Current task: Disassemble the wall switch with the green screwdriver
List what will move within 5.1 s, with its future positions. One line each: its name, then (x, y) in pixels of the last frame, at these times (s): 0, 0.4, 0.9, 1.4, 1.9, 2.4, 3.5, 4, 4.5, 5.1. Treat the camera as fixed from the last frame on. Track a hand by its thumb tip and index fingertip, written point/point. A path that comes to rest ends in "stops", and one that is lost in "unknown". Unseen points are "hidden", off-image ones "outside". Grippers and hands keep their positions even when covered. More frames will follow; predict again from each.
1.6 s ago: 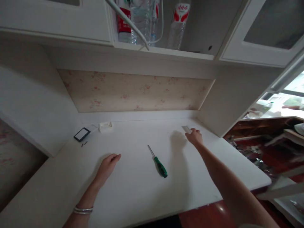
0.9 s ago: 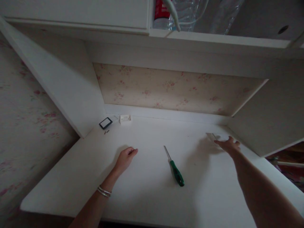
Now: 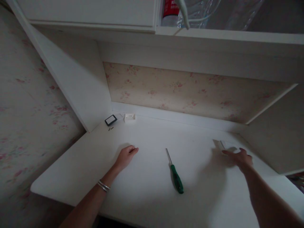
green-handled screwdriver: (174, 170) (174, 170) (174, 170) (174, 170) (174, 170) (174, 170) (174, 170) (172, 168) (174, 156) (174, 158)
wall switch body with dark face: (228, 146) (207, 146) (158, 151) (152, 154) (150, 157) (151, 161) (148, 157) stops
white square cover frame: (229, 145) (208, 144) (159, 150) (153, 153) (150, 155) (150, 154) (125, 129) stops
white rocker button: hidden hidden (162, 149) (155, 152) (153, 155) hidden (152, 156) stops
white rocker button: hidden hidden (156, 150) (150, 153) (148, 154) hidden (146, 154) stops
left hand: (138, 149)/(135, 154) (141, 149)/(139, 154) (152, 165)/(148, 144) (149, 163)/(147, 146) (148, 166)/(146, 147) (148, 162)/(145, 146) (139, 143)/(137, 135) (151, 163)/(153, 149) (149, 165)/(152, 150) (150, 167)/(152, 151)
right hand: (224, 149)/(242, 149) (202, 149)/(217, 146) (156, 159)/(166, 146) (154, 164)/(161, 155) (156, 165)/(159, 158) (157, 164)/(160, 157) (156, 164)/(155, 163) (173, 177)/(175, 170) (190, 150)/(187, 150) (185, 153)/(186, 153)

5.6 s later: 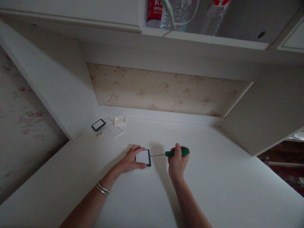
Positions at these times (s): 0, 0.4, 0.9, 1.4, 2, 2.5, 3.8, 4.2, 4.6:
green-handled screwdriver: (169, 154) (169, 154) (168, 155) (169, 154) (169, 155) (168, 155) (166, 154) (167, 155) (163, 149)
right hand: (178, 144)/(179, 148) (179, 145)/(178, 150) (177, 145)/(176, 151) (179, 145)/(177, 150) (179, 146)/(178, 151) (176, 147)/(175, 152) (175, 151)/(179, 149) (175, 150)/(178, 150) (168, 151)/(165, 148)

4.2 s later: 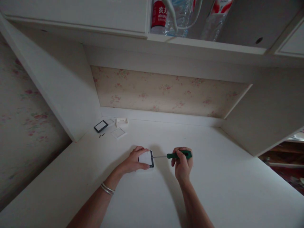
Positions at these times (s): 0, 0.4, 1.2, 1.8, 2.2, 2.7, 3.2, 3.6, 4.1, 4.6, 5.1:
green-handled screwdriver: (171, 156) (167, 150) (171, 156) (172, 157) (166, 154) (172, 157) (171, 160) (173, 150) (175, 148) (171, 150) (169, 159)
white rocker button: (148, 158) (148, 158) (148, 159) (148, 159) (147, 158) (148, 158) (148, 158) (144, 149) (134, 135) (134, 129) (134, 129)
left hand: (148, 169)/(150, 152) (148, 169)/(149, 152) (148, 169)/(149, 152) (148, 169)/(149, 153) (148, 169)/(149, 152) (148, 169)/(150, 152) (148, 169)/(150, 152) (146, 155)/(144, 145) (138, 139)/(134, 132) (139, 150)/(138, 144) (143, 164)/(144, 151)
right hand: (178, 150)/(181, 150) (172, 151)/(169, 149) (174, 157)/(171, 155) (175, 159)/(172, 157) (173, 155)/(167, 158) (175, 162)/(171, 159) (174, 162)/(171, 161) (176, 152)/(173, 150) (178, 152)/(176, 148) (179, 155)/(178, 149) (176, 156)/(178, 157)

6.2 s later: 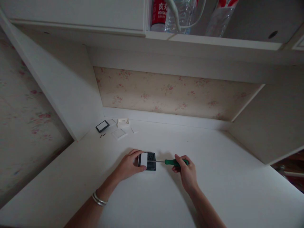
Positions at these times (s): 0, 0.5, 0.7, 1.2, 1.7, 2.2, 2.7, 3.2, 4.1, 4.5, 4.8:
green-handled screwdriver: (168, 162) (171, 160) (173, 159) (172, 159) (182, 155) (165, 143) (163, 146) (163, 147) (161, 148) (157, 144) (158, 144)
white rocker button: (144, 160) (136, 149) (137, 137) (135, 128) (128, 130) stops
left hand: (144, 167)/(145, 153) (142, 150)/(138, 141) (139, 143)/(136, 137) (136, 131)/(136, 132) (140, 152)/(142, 148) (144, 170)/(144, 151) stops
right hand: (176, 155)/(177, 161) (181, 154)/(181, 160) (182, 154)/(182, 159) (181, 153)/(181, 159) (192, 151)/(194, 154) (177, 127)/(171, 133) (169, 128)/(166, 137) (168, 130)/(165, 138) (165, 131)/(163, 140) (152, 136)/(155, 134) (157, 137)/(159, 130)

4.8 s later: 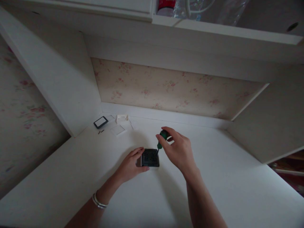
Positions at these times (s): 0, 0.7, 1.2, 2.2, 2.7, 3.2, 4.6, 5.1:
right hand: (160, 136)/(161, 128) (164, 136)/(160, 128) (163, 137)/(162, 127) (160, 134)/(164, 128) (161, 143)/(158, 132) (164, 137)/(163, 130) stops

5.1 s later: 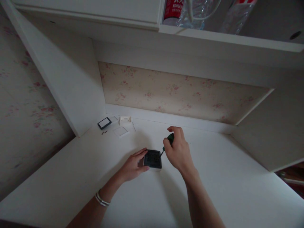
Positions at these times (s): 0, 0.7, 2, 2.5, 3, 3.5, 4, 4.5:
right hand: (168, 138)/(167, 130) (167, 136)/(168, 133) (168, 139)/(166, 131) (166, 142)/(164, 132) (165, 140)/(164, 137) (166, 137)/(166, 136) (167, 139)/(164, 133) (166, 143)/(163, 135)

